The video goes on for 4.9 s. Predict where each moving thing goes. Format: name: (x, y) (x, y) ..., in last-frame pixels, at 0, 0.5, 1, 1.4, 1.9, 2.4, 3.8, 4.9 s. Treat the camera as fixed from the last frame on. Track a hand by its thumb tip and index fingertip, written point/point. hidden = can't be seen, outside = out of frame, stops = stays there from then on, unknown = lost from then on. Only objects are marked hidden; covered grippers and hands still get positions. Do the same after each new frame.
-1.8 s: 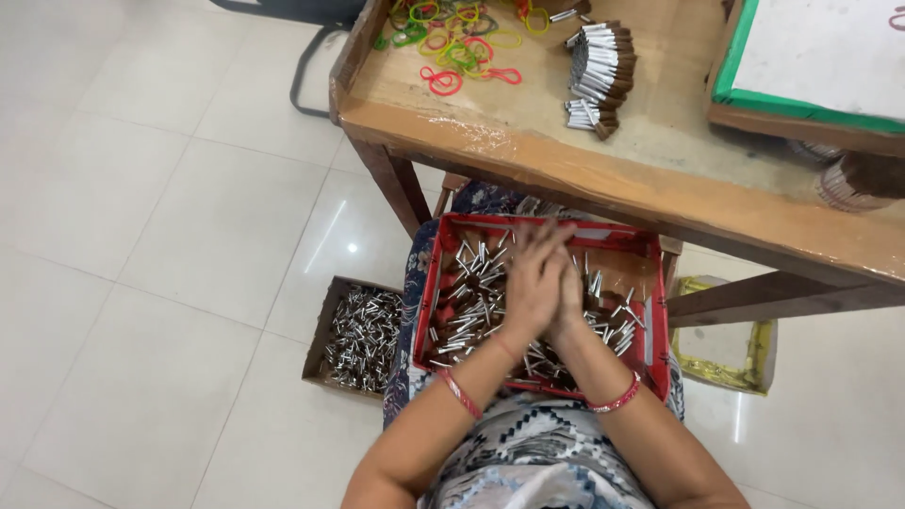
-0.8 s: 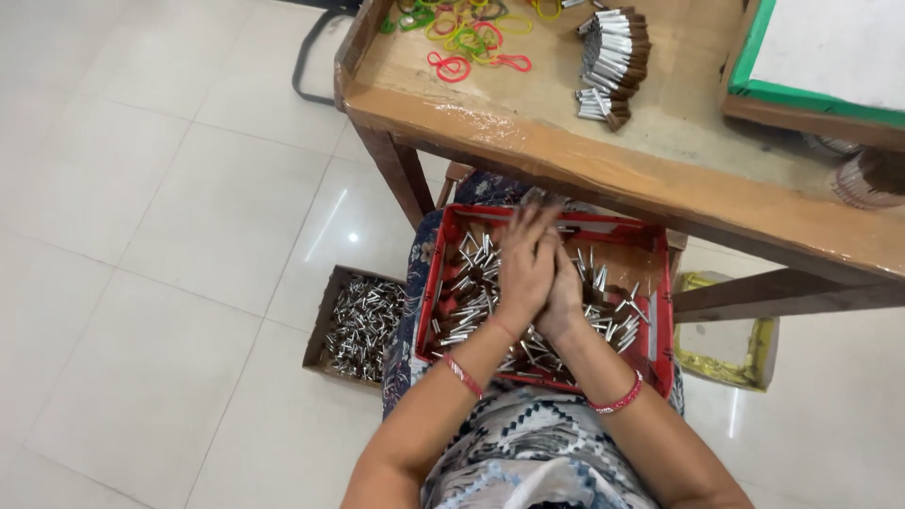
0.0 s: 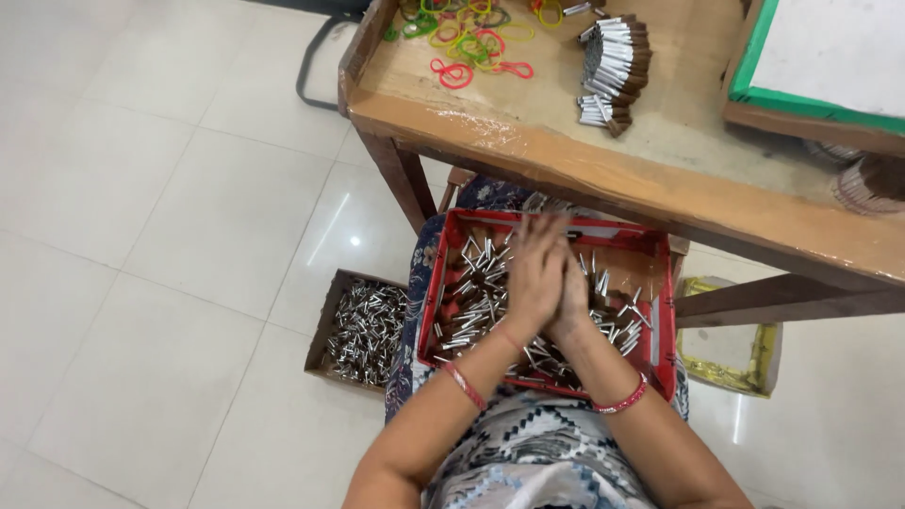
left hand: (552, 234)/(553, 206) (559, 235)/(563, 213) (564, 235)/(567, 213) (570, 241)/(582, 224) (587, 244)/(589, 219) (603, 257)/(603, 229) (604, 247)/(611, 221) (591, 236)/(595, 208)
right hand: (561, 241)/(536, 227) (569, 241)/(543, 226) (575, 245)/(551, 230) (599, 252)/(564, 226) (614, 253)/(583, 222) (610, 252)/(577, 227) (608, 248)/(589, 225) (601, 244)/(573, 224)

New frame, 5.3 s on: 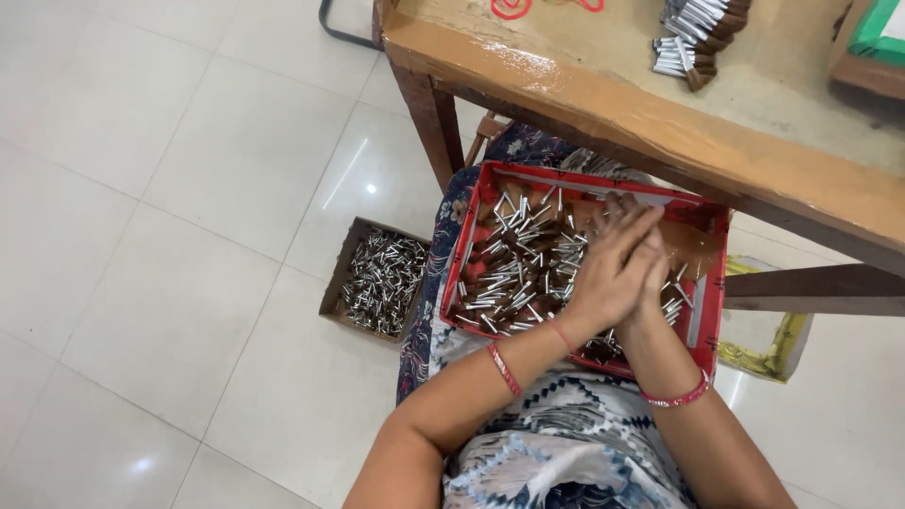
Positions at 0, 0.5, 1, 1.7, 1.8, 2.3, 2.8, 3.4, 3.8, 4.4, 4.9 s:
left hand: (655, 242)/(660, 204) (658, 244)/(666, 215) (647, 240)/(659, 212) (632, 219)/(642, 197) (667, 252)/(680, 227) (664, 244)/(671, 214) (647, 232)/(655, 205) (667, 251)/(681, 225) (633, 222)/(641, 194) (668, 250)/(677, 223) (656, 245)/(664, 216)
right hand: (659, 236)/(630, 193) (677, 225)/(623, 189) (682, 218)/(628, 189) (681, 229)/(622, 218) (692, 228)/(631, 194) (707, 231)/(643, 204) (696, 230)/(655, 214) (688, 236)/(642, 198) (684, 232)/(623, 218) (704, 232)/(628, 204) (700, 231)/(635, 211)

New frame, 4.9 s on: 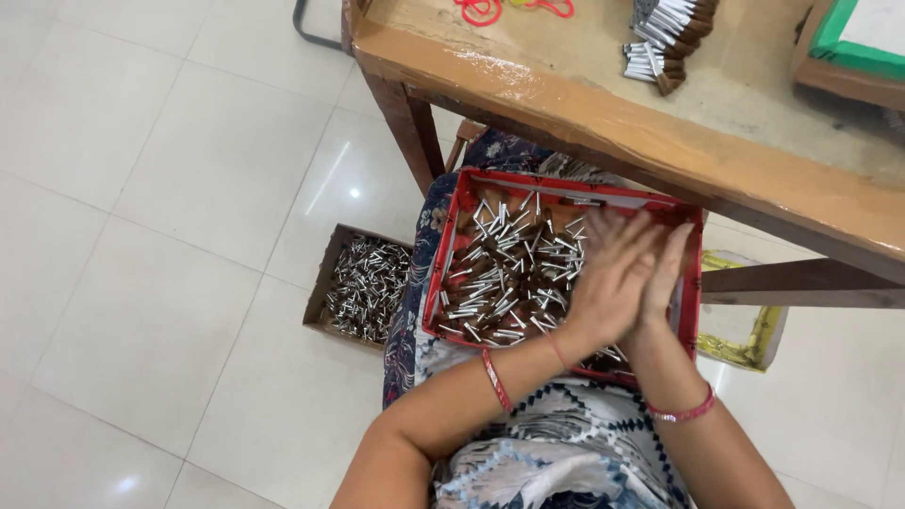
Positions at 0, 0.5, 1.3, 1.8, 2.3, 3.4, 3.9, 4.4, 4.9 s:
bunch of brown brush heads with metal ferrules: hidden (633, 257) (628, 261) (626, 263) (606, 261) (578, 283) hidden hidden hidden
bunch of brown brush heads with metal ferrules: hidden hidden hidden hidden hidden hidden (670, 24) (644, 26) (709, 10)
left hand: (636, 248)/(644, 218) (621, 234)/(620, 206) (614, 238)/(615, 208) (610, 232)/(610, 205) (607, 228)/(604, 200) (587, 258)/(600, 216) (531, 203)/(548, 183) (528, 230)/(545, 226) (511, 230)/(529, 227)
right hand: (678, 233)/(616, 213) (665, 232)/(605, 220) (646, 241)/(590, 234) (657, 240)/(596, 236) (652, 236)/(596, 219) (626, 256)/(565, 232) (629, 113)/(664, 42) (636, 76)/(646, 18) (681, 31)/(693, 11)

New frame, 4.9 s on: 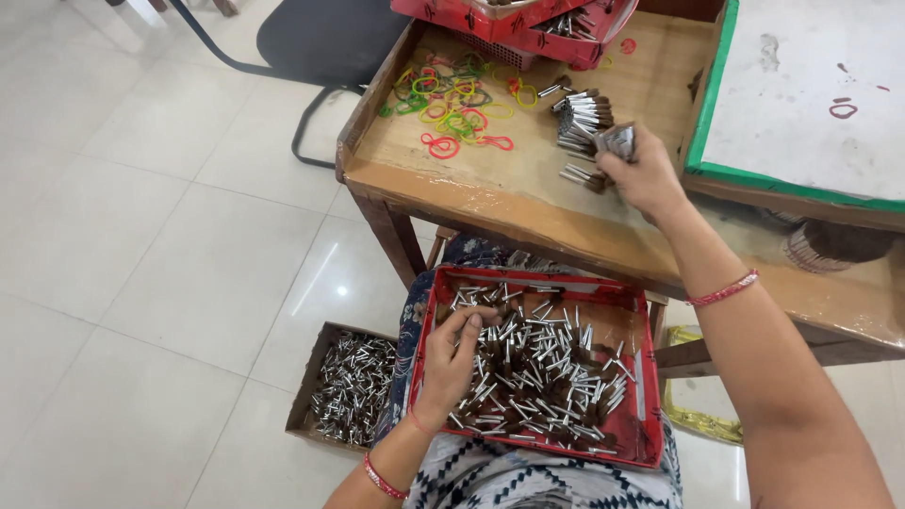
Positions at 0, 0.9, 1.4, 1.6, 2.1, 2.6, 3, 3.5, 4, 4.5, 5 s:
bunch of brown brush heads with metal ferrules: (615, 143) (537, 346) (529, 334) (531, 323) (523, 320) hidden hidden hidden hidden hidden hidden
left hand: (478, 316)/(494, 312) (546, 377)/(573, 320) (549, 359)/(538, 285) (488, 293)/(502, 277) (479, 273)/(504, 261) (534, 298)/(534, 277) (540, 317)/(544, 291) (545, 317)/(543, 283) (549, 318)/(549, 284) (539, 315)/(538, 286) (540, 316)/(546, 291)
right hand: (599, 157)/(606, 142) (531, 326)/(524, 303) (529, 312)/(516, 307) (567, 289)/(522, 294) (548, 297)/(519, 291) (534, 300)/(505, 286) (542, 301)/(514, 288) (534, 309)/(510, 292) (547, 302)/(522, 285) (533, 297)/(507, 286) (538, 303)/(513, 285)

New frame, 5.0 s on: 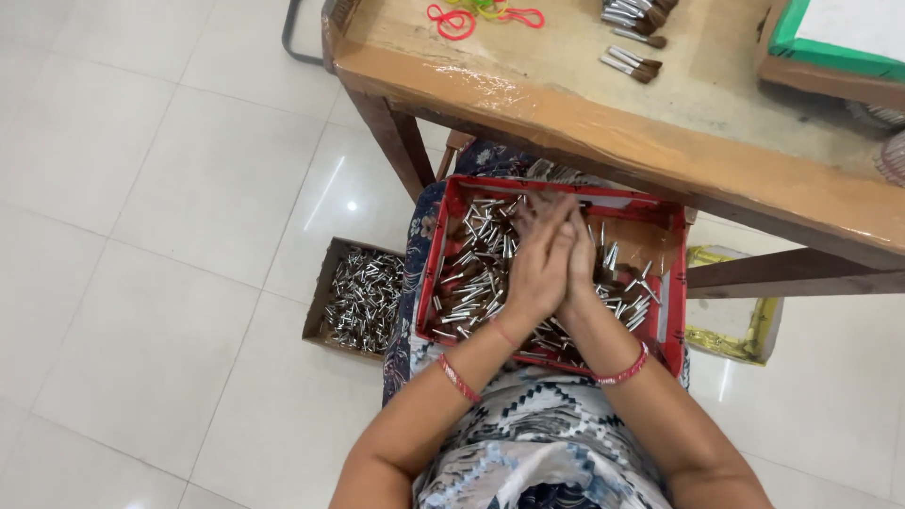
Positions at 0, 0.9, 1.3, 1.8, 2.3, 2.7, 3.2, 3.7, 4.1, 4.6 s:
left hand: (566, 229)/(575, 201) (556, 214)/(556, 182) (567, 219)/(570, 187) (576, 225)/(584, 193) (579, 223)/(587, 200) (588, 222)/(578, 175) (499, 199)/(520, 175) (536, 197)/(561, 161) (471, 194)/(481, 174) (496, 247)/(503, 231)
right hand: (564, 215)/(535, 195) (569, 213)/(545, 195) (571, 215)/(546, 188) (573, 211)/(544, 187) (577, 218)/(548, 194) (591, 211)/(551, 186) (585, 209)/(558, 188) (573, 216)/(545, 201) (578, 217)/(557, 204) (577, 215)/(557, 204)

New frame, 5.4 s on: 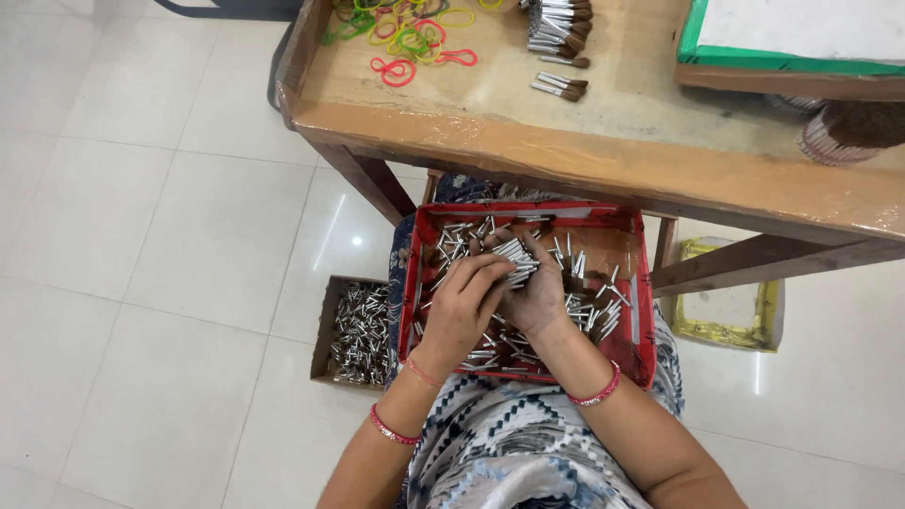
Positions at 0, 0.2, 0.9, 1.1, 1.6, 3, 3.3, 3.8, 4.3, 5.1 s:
bunch of brown brush heads with metal ferrules: (515, 263) (509, 266) (511, 259) (510, 261) (513, 259) (511, 264) (509, 265) (508, 268) (505, 269) (499, 272)
left hand: (502, 288)/(508, 265) (495, 282)/(509, 264) (511, 280)/(506, 256) (493, 286)/(481, 270) (487, 286)/(482, 277) (487, 291)/(480, 284) (493, 293)/(488, 287) (487, 277)/(482, 265) (452, 259)/(452, 236) (434, 234)/(457, 200)
right hand: (527, 233)/(503, 238) (518, 234)/(498, 238) (527, 229)/(498, 235) (528, 229)/(500, 233) (534, 227)/(505, 232) (544, 227)/(507, 233) (531, 229)/(505, 236) (522, 234)/(503, 241) stops

